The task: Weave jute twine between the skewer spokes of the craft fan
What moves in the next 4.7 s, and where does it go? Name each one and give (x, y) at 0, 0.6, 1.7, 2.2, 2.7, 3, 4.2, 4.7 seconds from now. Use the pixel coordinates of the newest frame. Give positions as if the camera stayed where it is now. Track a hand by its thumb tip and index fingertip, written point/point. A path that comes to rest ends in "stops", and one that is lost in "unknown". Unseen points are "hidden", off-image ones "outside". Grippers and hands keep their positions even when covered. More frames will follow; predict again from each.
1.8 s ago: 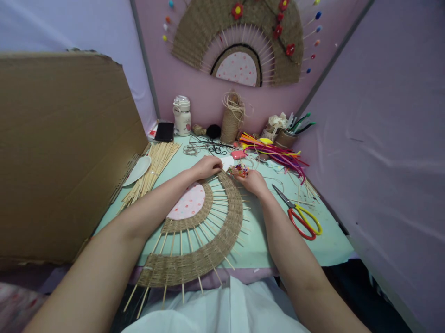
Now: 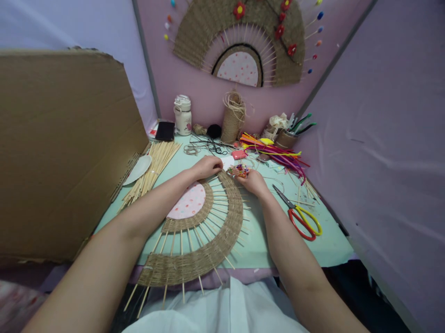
colorful patterned glue gun: (240, 171) (241, 171) (256, 157) (266, 155) (266, 155) (268, 155) (272, 153) (274, 162)
left hand: (220, 169)/(222, 169) (220, 168)/(222, 169) (213, 151)/(206, 154) (203, 138)/(210, 144) (199, 134)/(221, 158) (203, 130)/(228, 153) (209, 155)/(222, 160) (217, 155)/(228, 160)
right hand: (235, 175)/(241, 180) (236, 174)/(245, 176) (253, 161)/(245, 165) (264, 155)/(253, 160) (256, 159)/(254, 160) (254, 161)/(257, 156) (262, 159)/(263, 159) (266, 163)/(277, 172)

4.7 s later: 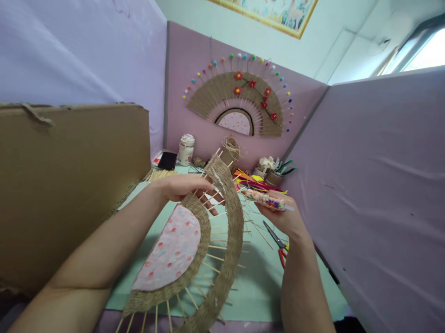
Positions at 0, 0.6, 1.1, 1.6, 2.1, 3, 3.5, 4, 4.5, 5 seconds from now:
jute and skewer craft fan: (200, 253) (200, 255) (200, 255) (200, 255) (200, 255) (194, 261) stops
colorful patterned glue gun: (264, 201) (264, 201) (264, 201) (264, 202) (263, 202) (249, 205) (241, 215) stops
left hand: (218, 192)/(226, 196) (217, 192)/(228, 193) (218, 192)/(229, 193) (217, 193)/(227, 195) (217, 193)/(226, 196) (225, 201)/(227, 179) (233, 215)/(244, 212) (232, 214)/(238, 214) (233, 214)/(239, 210) (235, 214)/(238, 209)
right hand: (258, 201)/(267, 209) (255, 202)/(265, 210) (255, 202)/(265, 209) (255, 202)/(266, 211) (254, 203)/(265, 211) (239, 209)/(239, 207) (233, 218)/(233, 217) stops

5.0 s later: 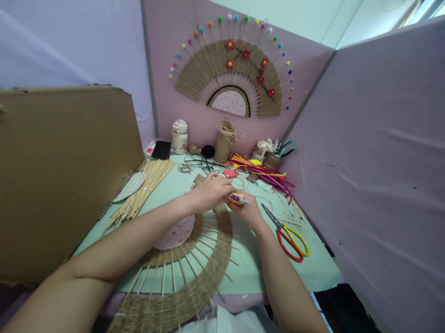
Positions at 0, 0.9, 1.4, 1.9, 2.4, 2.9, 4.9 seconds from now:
left hand: (230, 199)/(233, 194) (228, 197)/(231, 194) (228, 197)/(231, 195) (228, 197)/(230, 195) (228, 197)/(230, 195) (228, 197)/(230, 195) (206, 177)/(204, 180)

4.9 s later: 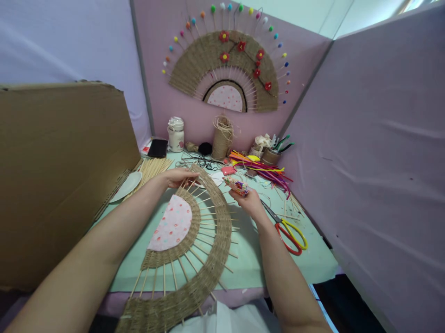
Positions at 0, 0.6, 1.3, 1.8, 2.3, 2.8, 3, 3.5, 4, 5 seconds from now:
left hand: (203, 175)/(201, 178) (204, 171)/(201, 173) (202, 167)/(207, 167) (203, 167)/(209, 167) stops

